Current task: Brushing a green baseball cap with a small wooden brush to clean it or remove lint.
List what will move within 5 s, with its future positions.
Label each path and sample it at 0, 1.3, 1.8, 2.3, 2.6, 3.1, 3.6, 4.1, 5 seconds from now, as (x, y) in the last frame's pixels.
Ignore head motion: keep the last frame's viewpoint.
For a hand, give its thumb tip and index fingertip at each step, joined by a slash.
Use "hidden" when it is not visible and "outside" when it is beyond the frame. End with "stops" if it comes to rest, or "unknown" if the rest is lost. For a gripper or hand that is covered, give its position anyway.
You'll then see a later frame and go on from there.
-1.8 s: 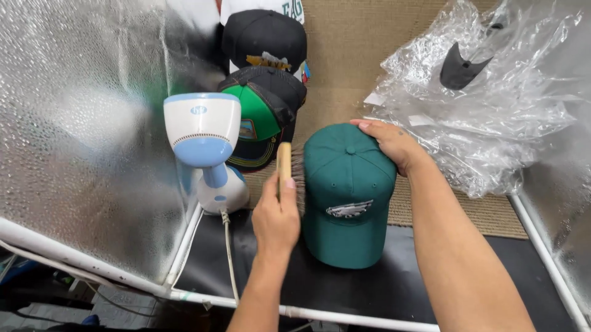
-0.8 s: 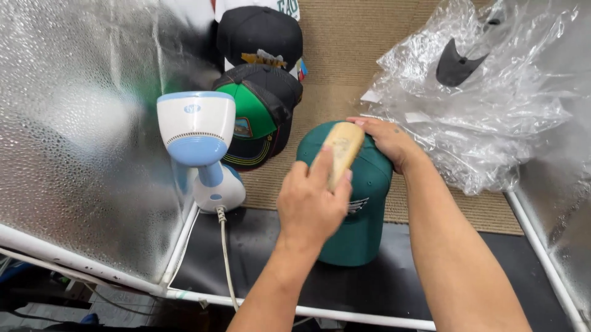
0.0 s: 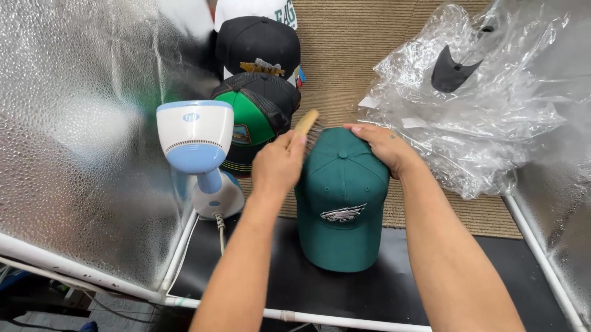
small wooden brush: (303, 130) (319, 131) (315, 158) (282, 189) (341, 161) (288, 170) (284, 172) (347, 162) (302, 121)
left hand: (304, 138)/(294, 134) (321, 142)/(305, 138) (318, 179)/(300, 158) (280, 192)/(281, 202) (344, 181)/(329, 158) (284, 181)/(276, 168) (280, 184)/(275, 172) (348, 182)/(336, 158) (301, 121)/(294, 130)
right hand: (354, 126)/(348, 122) (354, 127)/(347, 121) (352, 130)/(344, 124) (351, 127)/(343, 122) (353, 127)/(343, 125) (350, 129)/(343, 123) (352, 128)/(344, 122) (354, 126)/(348, 122) (332, 202)/(347, 177)

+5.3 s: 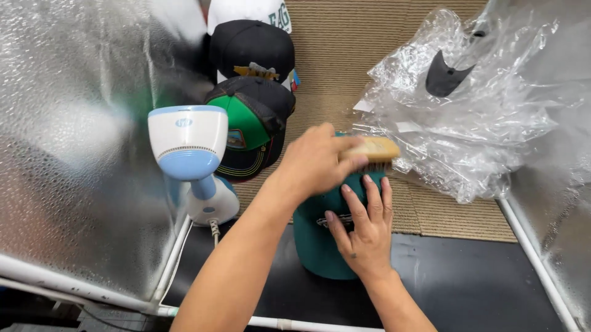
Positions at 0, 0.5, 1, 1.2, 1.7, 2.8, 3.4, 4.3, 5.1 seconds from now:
small wooden brush: (362, 150) (294, 127) (300, 135) (289, 134) (311, 129) (347, 159) (322, 161) (275, 196) (279, 200)
left hand: (364, 156)/(363, 141) (296, 130)/(287, 129) (300, 135)/(292, 142) (289, 135)/(278, 141) (309, 128)/(304, 129) (346, 176)/(338, 154) (324, 183)/(311, 158) (274, 202)/(274, 207) (277, 207)/(275, 207)
right hand: (330, 213)/(345, 190) (337, 206)/(353, 178) (336, 203)/(350, 183) (335, 205)/(351, 181) (333, 206)/(352, 183) (325, 216)/(345, 189) (324, 216)/(343, 191) (332, 210)/(348, 185) (335, 209)/(350, 184)

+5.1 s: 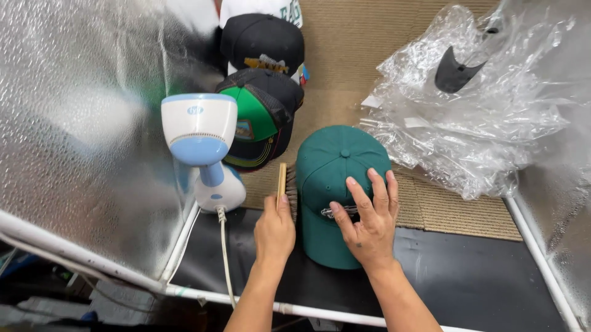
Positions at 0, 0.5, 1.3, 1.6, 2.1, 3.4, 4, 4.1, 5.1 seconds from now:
small wooden brush: (284, 190) (283, 176) (373, 144) (313, 127) (314, 140) (304, 175) (342, 181) (355, 178) (332, 196)
left hand: (282, 196)/(280, 197) (281, 187)/(273, 180) (371, 154)/(369, 137) (317, 123)/(301, 135) (307, 152)/(302, 139) (310, 202)/(296, 182) (340, 206)/(327, 181) (357, 208)/(350, 179) (330, 212)/(316, 170)
right hand: (339, 198)/(354, 174) (338, 197)/(353, 173) (334, 201)/(348, 180) (333, 201)/(346, 179) (334, 202)/(347, 180) (385, 150)/(378, 139) (387, 154)/(379, 140) (389, 156)/(381, 141) (345, 224)/(357, 205)

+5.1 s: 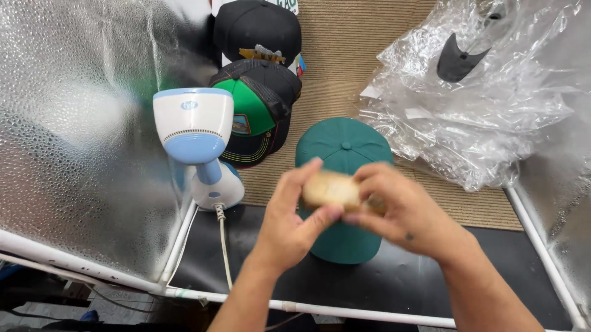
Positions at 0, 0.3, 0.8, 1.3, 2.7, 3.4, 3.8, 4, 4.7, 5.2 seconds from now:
small wooden brush: (336, 192) (341, 159) (355, 114) (381, 127) (320, 120) (355, 123) (359, 143) (392, 169) (349, 147) (404, 164)
left hand: (334, 209)/(319, 165) (361, 189)/(301, 151) (361, 182)/(303, 152) (352, 178)/(296, 150) (354, 181)/(297, 155) (311, 152)/(295, 141) (303, 153)/(304, 133) stops
right hand: (349, 220)/(361, 201) (351, 180)/(348, 160) (358, 125)/(365, 115) (392, 122)/(393, 124) (323, 122)/(323, 117) (365, 138)/(363, 125) (362, 161)/(365, 143) (397, 169)/(396, 165) (374, 142)/(380, 128) (410, 160)/(408, 158)

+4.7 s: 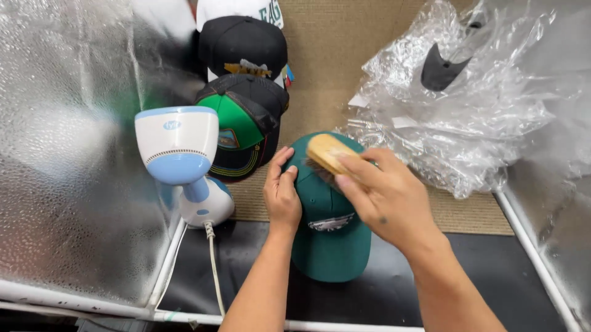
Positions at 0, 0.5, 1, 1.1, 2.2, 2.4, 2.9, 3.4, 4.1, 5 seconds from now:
small wooden brush: (337, 160) (393, 173) (327, 149) (322, 140) (369, 170) (387, 167) (364, 125) (379, 158) (343, 146) (382, 162)
right hand: (362, 154)/(367, 139) (399, 169)/(398, 167) (332, 162)/(329, 149) (327, 150)/(330, 141) (378, 184)/(383, 164) (392, 165)/(394, 157) (366, 136)/(375, 128) (365, 151)/(361, 153) (348, 160)/(350, 140) (390, 167)/(391, 160)

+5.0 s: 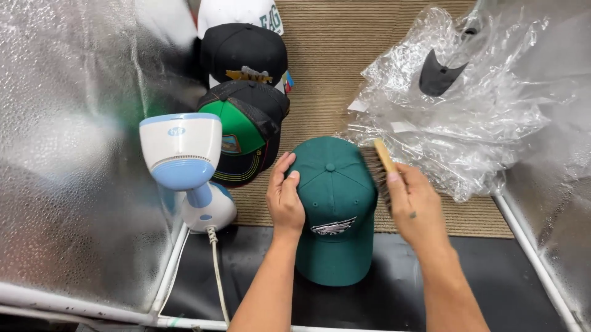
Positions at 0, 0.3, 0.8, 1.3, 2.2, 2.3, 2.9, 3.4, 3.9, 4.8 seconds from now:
small wooden brush: (383, 169) (339, 152) (331, 134) (351, 145) (341, 162) (351, 148) (340, 155) (356, 134) (385, 159) (390, 206)
right hand: (391, 174)/(392, 167) (348, 165)/(349, 148) (336, 132)/(337, 129) (362, 155)/(361, 141) (351, 169)/(345, 154) (362, 148)/(357, 141) (346, 170)/(346, 148) (361, 129)/(357, 128) (394, 156)/(385, 153) (395, 206)/(395, 195)

